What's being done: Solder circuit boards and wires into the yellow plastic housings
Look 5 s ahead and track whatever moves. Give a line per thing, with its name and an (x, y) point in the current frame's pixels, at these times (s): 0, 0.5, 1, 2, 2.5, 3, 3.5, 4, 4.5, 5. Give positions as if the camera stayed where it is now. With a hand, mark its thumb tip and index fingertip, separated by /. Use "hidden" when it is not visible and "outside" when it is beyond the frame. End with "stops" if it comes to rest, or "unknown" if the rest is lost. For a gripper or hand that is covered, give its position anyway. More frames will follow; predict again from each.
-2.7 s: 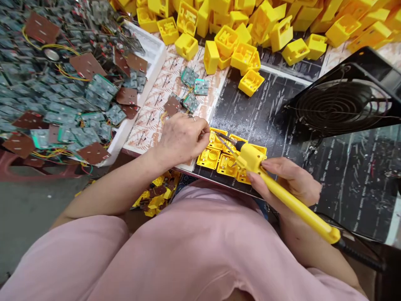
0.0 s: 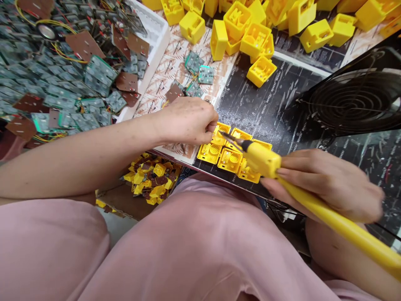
yellow soldering gun: (283, 180) (293, 177) (304, 183) (309, 189) (311, 194) (258, 200) (268, 200) (281, 195) (278, 193) (256, 192)
green circuit board with wires and speaker: (194, 90) (191, 86) (189, 82) (186, 155) (186, 153) (187, 154) (187, 155) (188, 156) (189, 149) hidden
left hand: (205, 130)/(203, 132) (205, 115)/(206, 116) (190, 74)/(188, 77) (185, 151)/(188, 149) (197, 149)/(197, 153) (198, 147)/(196, 152) (200, 145)/(194, 151) (181, 152)/(179, 147) (200, 141)/(200, 147) (198, 141)/(199, 146)
right hand: (261, 176)/(270, 181) (272, 171)/(316, 158) (280, 171)/(317, 166) (286, 176)/(322, 169) (298, 184)/(318, 166) (243, 193)/(251, 200) (249, 196)/(259, 203) (262, 186)/(294, 173) (259, 185)/(286, 177) (237, 190)/(250, 193)

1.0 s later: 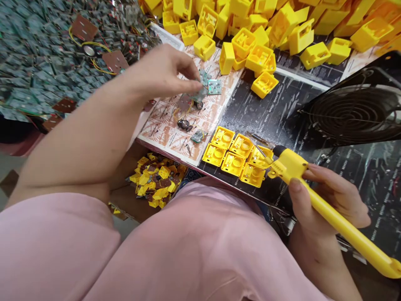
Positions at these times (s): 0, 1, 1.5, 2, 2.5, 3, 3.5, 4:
yellow soldering gun: (305, 187) (310, 194) (311, 198) (259, 203) (269, 203) (282, 198) (279, 195) (258, 195)
green circuit board with wires and speaker: (199, 92) (192, 157) (192, 155) (193, 156) (193, 157) (194, 158) (195, 151) hidden
left hand: (201, 85)/(198, 88) (191, 154)/(194, 152) (202, 152)/(202, 156) (204, 151)/(201, 155) (205, 149)/(200, 154) (187, 154)/(186, 149) (206, 145)/(206, 151) (204, 145)/(204, 150)
right hand: (282, 177)/(315, 170) (287, 181)/(322, 175) (298, 188)/(317, 170) (245, 196)/(253, 203) (251, 199)/(260, 203) (264, 190)/(294, 176) (261, 189)/(286, 178) (240, 193)/(252, 196)

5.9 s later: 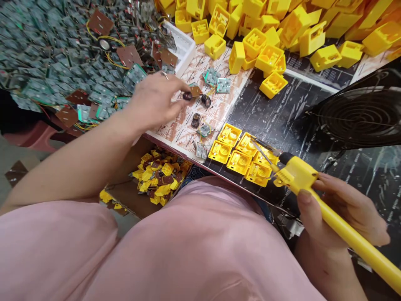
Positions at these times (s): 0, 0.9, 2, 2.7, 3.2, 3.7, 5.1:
yellow soldering gun: (310, 194) (339, 166) (348, 185) (347, 210) (346, 224) (287, 214) (312, 222)
brown-backed circuit board with wires and speaker: (195, 91) (279, 155) (271, 166) (277, 150) stops
left hand: (191, 107)/(188, 95) (267, 123)/(255, 110) (253, 161)/(268, 148) (249, 142)/(250, 149) (229, 149)/(225, 152) (231, 149)/(227, 150) (228, 151)/(225, 157)
right hand: (285, 185)/(325, 174) (278, 158)/(309, 154) (276, 174)/(309, 178) unknown

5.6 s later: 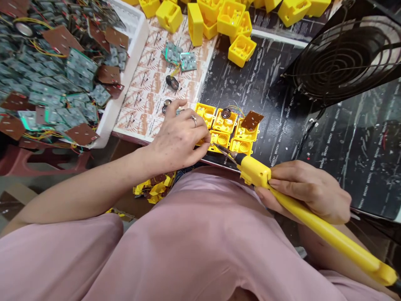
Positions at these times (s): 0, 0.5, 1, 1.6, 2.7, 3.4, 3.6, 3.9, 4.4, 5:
yellow soldering gun: (273, 188) (270, 189) (277, 160) (287, 115) (365, 170) (277, 161) (268, 158) (287, 158) (276, 156) (297, 156)
brown-backed circuit board with wires and speaker: (252, 120) (252, 120) (252, 120) (241, 122) hidden hidden hidden hidden hidden hidden
left hand: (207, 136)/(204, 144) (207, 137)/(202, 144) (209, 135)/(202, 145) (230, 111)/(223, 122) (210, 108)/(214, 113) (215, 109)/(214, 114) stops

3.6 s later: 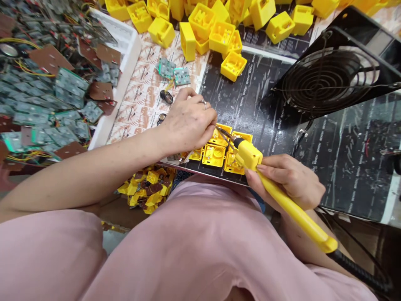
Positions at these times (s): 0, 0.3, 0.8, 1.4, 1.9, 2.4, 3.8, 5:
yellow soldering gun: (262, 173) (280, 173) (269, 172) (289, 172) (282, 180) (268, 177) (310, 170) (332, 187)
green circuit board with wires and speaker: (182, 76) (182, 76) (182, 76) (182, 76) (182, 76) (182, 76) (165, 42) hidden
left hand: (211, 122)/(209, 127) (211, 122)/(210, 128) (210, 122)/(209, 128) (211, 122)/(211, 128) (210, 129)/(207, 134) (209, 129)/(208, 135) (171, 19)/(171, 26) (226, 133)/(223, 140)
right hand: (242, 167)/(256, 177) (256, 167)/(272, 175) (247, 166)/(260, 161) (262, 164)/(279, 149) (260, 173)/(274, 170) (247, 176)/(263, 183) (282, 163)/(313, 143) (303, 174)/(341, 161)

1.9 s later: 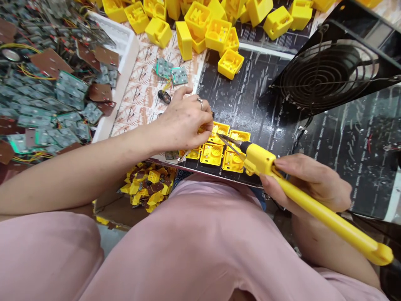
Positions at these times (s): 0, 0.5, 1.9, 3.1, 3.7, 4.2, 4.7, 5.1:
yellow soldering gun: (279, 178) (265, 175) (308, 167) (331, 185) (303, 193) (303, 190) (322, 186) (315, 194)
green circuit board with wires and speaker: (179, 75) (179, 75) (160, 41) hidden hidden hidden hidden hidden
left hand: (208, 128)/(206, 132) (208, 128)/(207, 134) (164, 18)/(166, 25) (224, 132)/(221, 138) (225, 136)/(219, 142) (225, 134)/(217, 139) (223, 134)/(219, 137) (223, 136)/(218, 141)
right hand: (258, 171)/(271, 168) (244, 174)/(260, 181) (280, 161)/(311, 140) (302, 172)/(341, 158) (276, 184)/(295, 184) (287, 191)/(295, 195) (289, 175)/(344, 161) (284, 182)/(304, 176)

